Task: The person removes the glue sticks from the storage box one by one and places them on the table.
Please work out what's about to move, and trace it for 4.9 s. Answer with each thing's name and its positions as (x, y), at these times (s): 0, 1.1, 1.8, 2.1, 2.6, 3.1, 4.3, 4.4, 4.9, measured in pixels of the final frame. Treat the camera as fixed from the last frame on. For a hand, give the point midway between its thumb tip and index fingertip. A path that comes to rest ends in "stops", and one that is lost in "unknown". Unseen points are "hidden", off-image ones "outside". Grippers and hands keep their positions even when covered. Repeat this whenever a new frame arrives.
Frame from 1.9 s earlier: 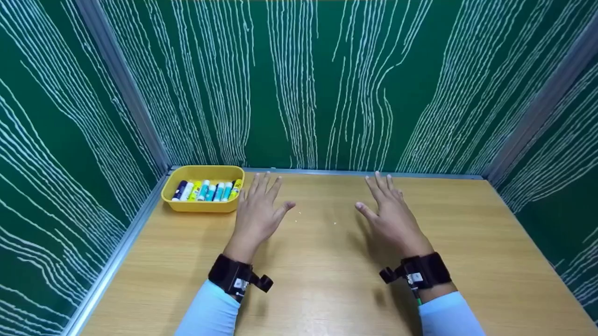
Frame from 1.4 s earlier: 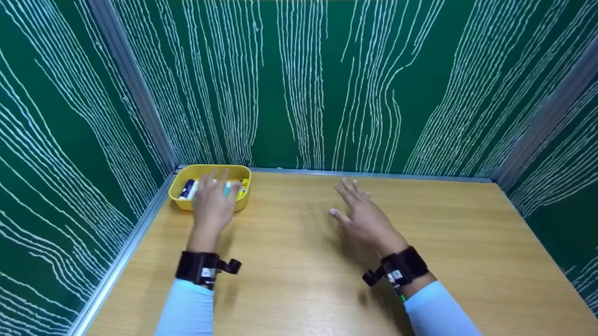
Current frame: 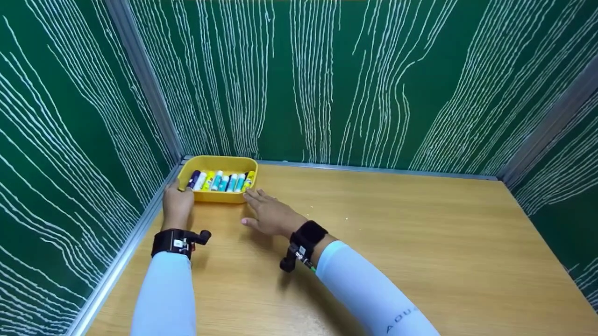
yellow plastic storage box: (218, 180) (269, 190) (312, 207) (325, 212) (332, 215) stops
teal and white glue stick: (217, 181) (217, 181) (217, 181) (217, 181) (217, 181) (217, 181) (217, 181) (217, 181) (330, 219)
left hand: (191, 182) (240, 186) (285, 189) (299, 194) (303, 196) stops
right hand: (254, 205) (304, 209) (351, 213) (368, 203) (385, 200) (387, 204) (339, 213) (339, 214) (338, 219)

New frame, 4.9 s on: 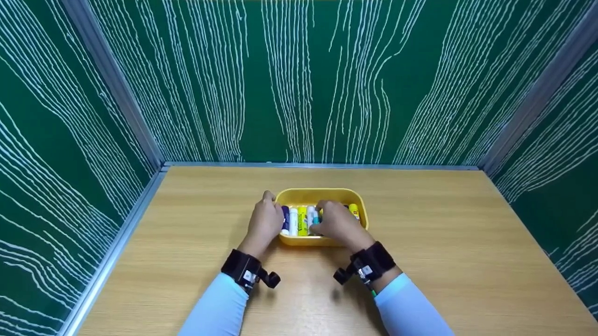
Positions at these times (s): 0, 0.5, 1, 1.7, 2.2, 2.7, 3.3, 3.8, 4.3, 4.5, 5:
teal and white glue stick: (316, 219) (317, 219) (328, 213) (358, 198) (373, 202) (368, 216) (366, 230) stops
right hand: (323, 218) (324, 219) (334, 204) (366, 189) (382, 193) (377, 209) (372, 214) (372, 212) (380, 202) (373, 195) (342, 206)

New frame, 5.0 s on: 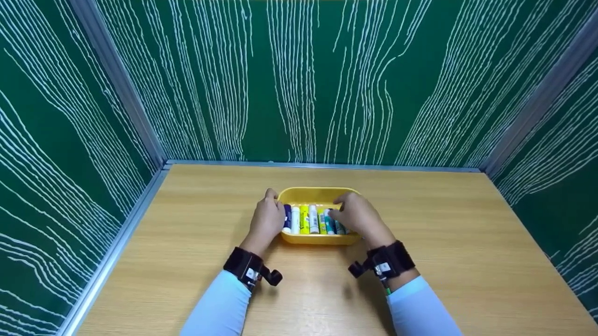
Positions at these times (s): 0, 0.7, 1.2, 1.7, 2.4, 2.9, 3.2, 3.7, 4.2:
teal and white glue stick: (329, 222) (327, 220) (328, 220) (326, 219) (351, 194) (377, 193) (379, 207) (373, 222) (371, 224)
right hand: (344, 207) (336, 219) (336, 220) (333, 216) (359, 185) (388, 182) (388, 197) (382, 214) (379, 217)

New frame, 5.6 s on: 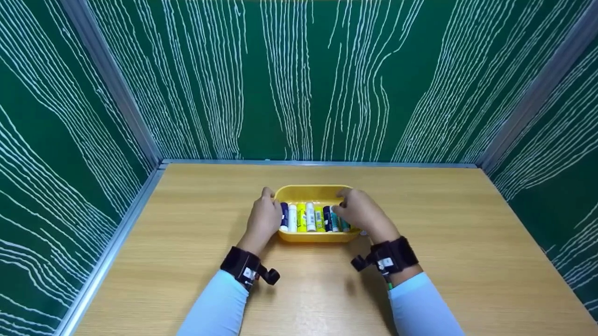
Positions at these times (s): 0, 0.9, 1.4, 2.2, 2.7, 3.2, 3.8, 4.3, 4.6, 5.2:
teal and white glue stick: (334, 219) (334, 214) (333, 214) (341, 208) (357, 201) (373, 201) (378, 214) (375, 219) (374, 221) (376, 226)
right hand: (346, 200) (341, 216) (339, 215) (346, 198) (364, 192) (381, 190) (386, 204) (383, 211) (382, 213) (387, 203)

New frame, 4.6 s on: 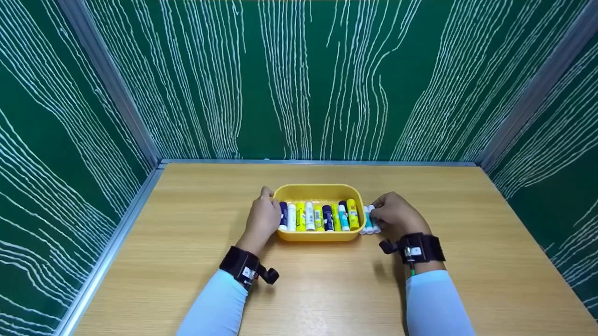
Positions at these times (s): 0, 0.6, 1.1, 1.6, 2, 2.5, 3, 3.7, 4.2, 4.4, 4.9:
teal and white glue stick: (343, 217) (343, 217) (343, 217) (343, 217) (341, 217) (341, 215) (341, 215) (338, 216) (342, 212) (348, 209) (364, 199)
right hand: (382, 212) (386, 201) (364, 194) (352, 200) (353, 206) (353, 210) (352, 209) (347, 213) (349, 205) (354, 200) (371, 190)

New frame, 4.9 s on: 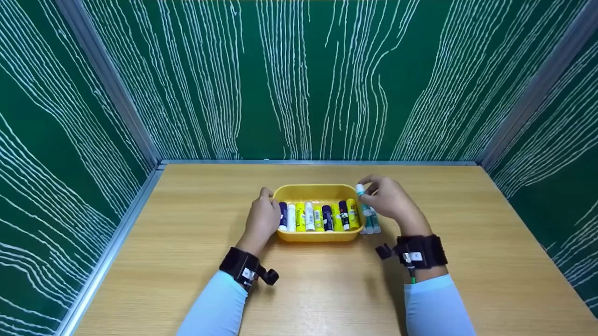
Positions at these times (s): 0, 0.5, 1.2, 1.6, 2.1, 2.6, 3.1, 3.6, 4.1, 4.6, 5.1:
teal and white glue stick: (363, 200) (381, 204) (380, 218) stops
right hand: (371, 190) (389, 194) (390, 209) (390, 210) (390, 206) (391, 210) (390, 208) (393, 208) (391, 210) (393, 205) (395, 205)

